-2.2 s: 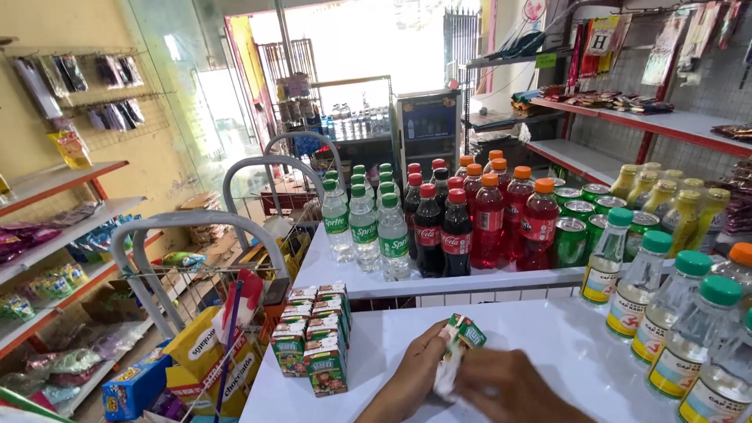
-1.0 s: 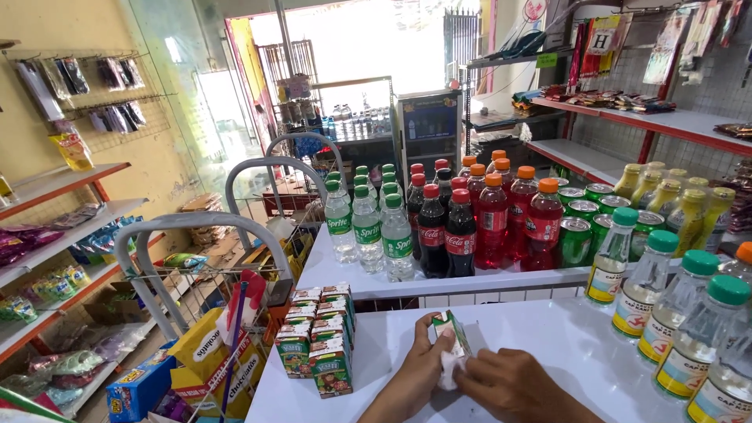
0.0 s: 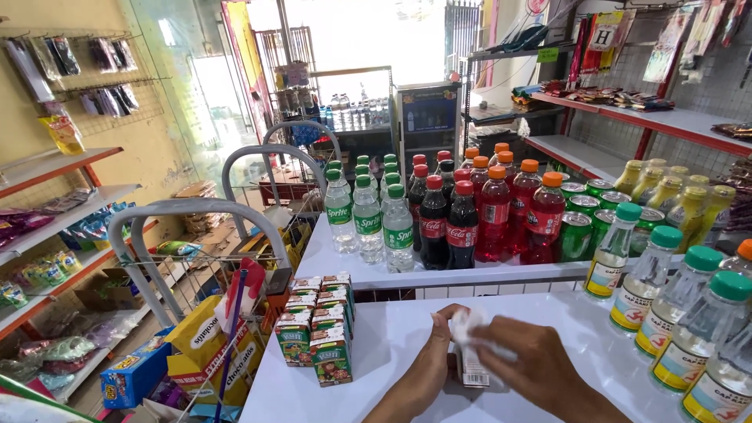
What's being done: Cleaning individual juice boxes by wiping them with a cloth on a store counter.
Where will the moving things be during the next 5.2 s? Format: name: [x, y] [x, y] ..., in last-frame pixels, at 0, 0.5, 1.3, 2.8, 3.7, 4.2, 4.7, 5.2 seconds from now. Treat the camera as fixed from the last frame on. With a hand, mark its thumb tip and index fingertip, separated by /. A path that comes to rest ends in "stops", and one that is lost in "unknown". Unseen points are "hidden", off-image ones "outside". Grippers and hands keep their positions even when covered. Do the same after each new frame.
white wiping cloth: [465, 329] [477, 310] [463, 326] [461, 361] [484, 312] [471, 331] [474, 327] [467, 365]
small green juice box: [471, 358] [464, 349] [456, 359] [446, 336] [468, 353] [480, 370] [479, 369] [477, 341]
left hand: [435, 312]/[475, 324] [453, 323]/[458, 302] [445, 309]/[467, 326] [434, 317]/[455, 330] [469, 341]/[465, 328] [486, 365]/[484, 335] [484, 358]/[479, 338] [481, 401]/[475, 309]
right hand: [473, 351]/[468, 336] [487, 331]/[483, 316] [480, 332]/[477, 323] [472, 380]/[465, 373] [489, 322]/[485, 313] [491, 345]/[473, 332] [493, 349]/[482, 335] [477, 386]/[468, 379]

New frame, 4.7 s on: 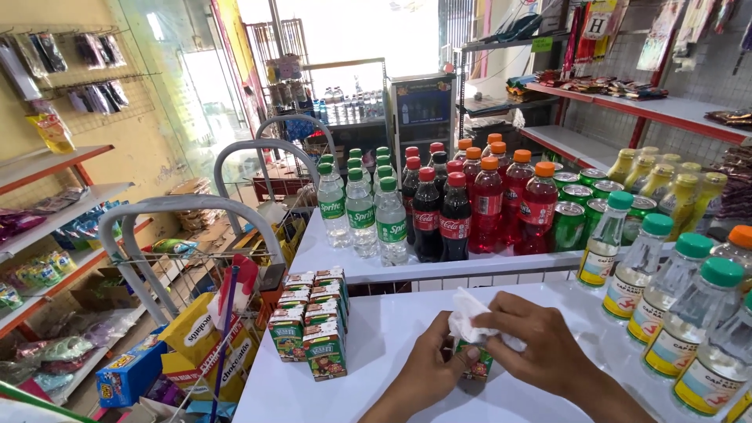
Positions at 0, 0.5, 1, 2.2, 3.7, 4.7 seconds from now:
white wiping cloth: [468, 316] [461, 354] [467, 318] [493, 359] [479, 302] [466, 320]
small green juice box: [474, 357] [471, 330] [469, 346] [463, 340] [480, 347] [458, 341]
left hand: [478, 346]/[473, 327] [475, 389]/[468, 299] [480, 382]/[463, 298] [473, 385]/[458, 305] [485, 366]/[471, 311] [481, 355]/[468, 317]
right hand: [487, 337]/[476, 324] [472, 374]/[463, 367] [484, 337]/[475, 322] [495, 367]/[492, 364] [487, 325]/[489, 314] [483, 353]/[469, 346]

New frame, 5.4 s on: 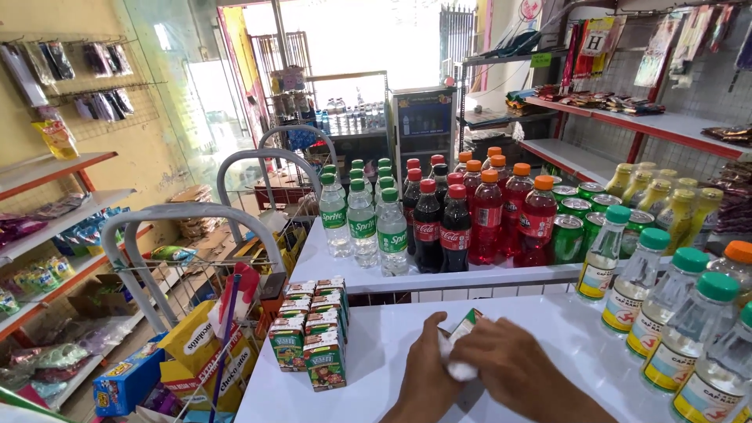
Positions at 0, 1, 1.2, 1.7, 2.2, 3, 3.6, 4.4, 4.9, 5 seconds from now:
white wiping cloth: [456, 360] [456, 359] [449, 374] [465, 354] [456, 376] [486, 326] [482, 357] [489, 343] [463, 341] [464, 367]
small green juice box: [465, 330] [438, 321] [447, 322] [458, 326] [444, 328] [479, 357] [464, 358] [460, 341] [439, 349] [439, 347]
left hand: [472, 374]/[447, 314] [423, 312]/[433, 315] [435, 316]/[442, 317] [445, 327]/[455, 316] [419, 313]/[444, 325] [470, 351]/[473, 327] [483, 377]/[473, 333] [484, 362]/[455, 321] [426, 326]/[445, 332] [422, 321]/[450, 336]
right hand: [478, 359]/[452, 368] [467, 366]/[463, 360] [453, 375]/[450, 369] [490, 363]/[457, 349] [476, 383]/[452, 374] [509, 339]/[476, 323] [497, 357]/[474, 356] [475, 343]/[464, 340] [485, 364]/[457, 336] [479, 387]/[457, 358]

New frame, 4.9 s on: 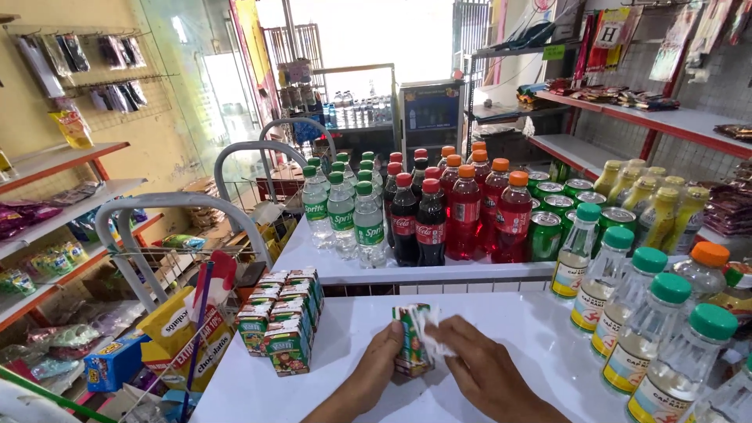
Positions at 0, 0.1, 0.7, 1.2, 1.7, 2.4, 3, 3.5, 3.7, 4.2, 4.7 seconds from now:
white wiping cloth: [430, 334] [431, 360] [443, 324] [420, 356] [458, 340] [466, 336] [453, 331] [422, 388] [433, 342] [420, 364] [418, 372]
small green juice box: [411, 341] [410, 339] [426, 358] [433, 332] [437, 367] [436, 360] [429, 359] [425, 338] [424, 358] [411, 324] [411, 328]
left hand: [398, 318]/[419, 325] [394, 313]/[423, 329] [416, 320]/[439, 356] [414, 318]/[420, 357] [435, 347]/[452, 344] [434, 350]/[449, 332] [429, 343]/[442, 326] [407, 315]/[436, 334] [417, 325]/[441, 332] [406, 315]/[415, 319] [409, 313]/[412, 312]
right hand: [451, 357]/[424, 329] [445, 379]/[425, 350] [453, 341]/[442, 316] [428, 377]/[417, 359] [453, 328]/[445, 325] [462, 327]/[453, 323] [457, 330]/[448, 326] [424, 390]/[413, 384] [444, 360]/[429, 339] [427, 379]/[419, 370] [424, 384]/[429, 376]

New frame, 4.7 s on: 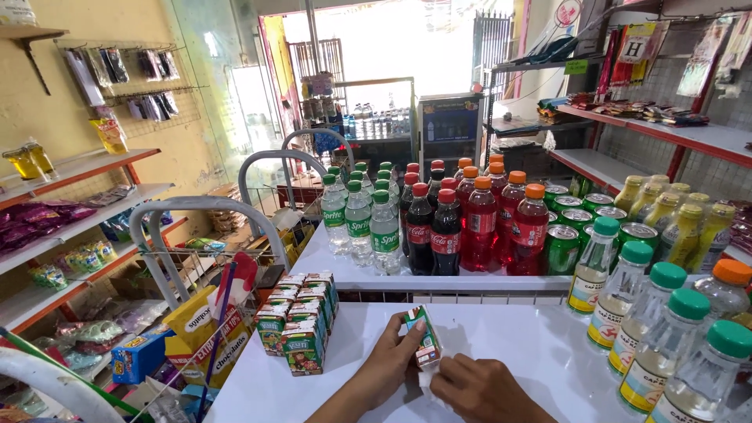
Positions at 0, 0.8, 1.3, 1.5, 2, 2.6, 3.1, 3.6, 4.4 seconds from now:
white wiping cloth: [428, 381] [457, 350] [456, 351] [474, 354] [479, 361] [471, 368] [470, 351] [447, 354] hidden
small green juice box: [422, 336] [454, 371] [455, 380] [461, 382] [463, 384] [453, 377] [453, 364] [446, 352] [446, 373]
left hand: [420, 321]/[423, 320] [443, 359]/[450, 321] [459, 382]/[460, 348] [467, 386]/[467, 354] [470, 393]/[465, 362] [468, 395]/[463, 342] [468, 375]/[456, 343] [423, 331]/[448, 333] [413, 386]/[423, 357]
right hand: [433, 393]/[439, 385] [474, 357]/[460, 343] [469, 356]/[450, 340] [483, 358]/[466, 348] [489, 360]/[474, 357] [483, 369]/[466, 359] [485, 352]/[476, 341] [455, 349]/[450, 351] [470, 353]/[461, 345]

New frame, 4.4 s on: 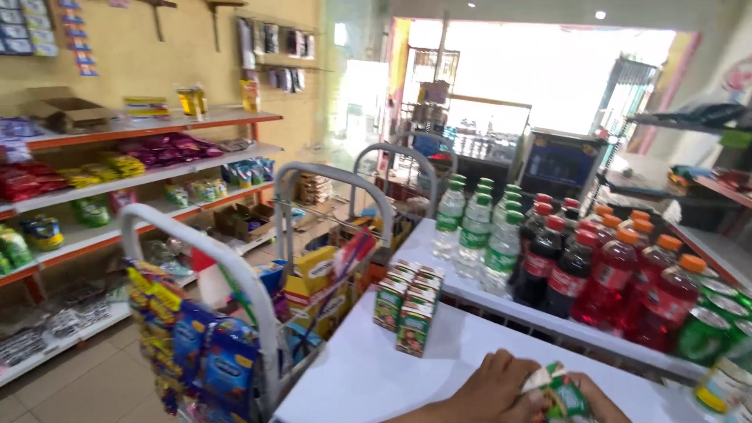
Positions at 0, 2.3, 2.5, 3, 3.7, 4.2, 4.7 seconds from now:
white wiping cloth: hidden outside outside outside [548, 404] [584, 358] [597, 349]
small green juice box: [555, 394] [378, 319] stops
small green juice box: hidden outside outside outside [501, 418] [555, 369] [551, 374]
left hand: [539, 391]/[540, 369] outside outside outside [482, 416]/[506, 379] [545, 373]/[549, 347] [552, 380]/[538, 358]
right hand: [566, 385]/[555, 374] outside outside outside [512, 403]/[516, 384] [548, 366]/[555, 341] [618, 339]/[583, 313]

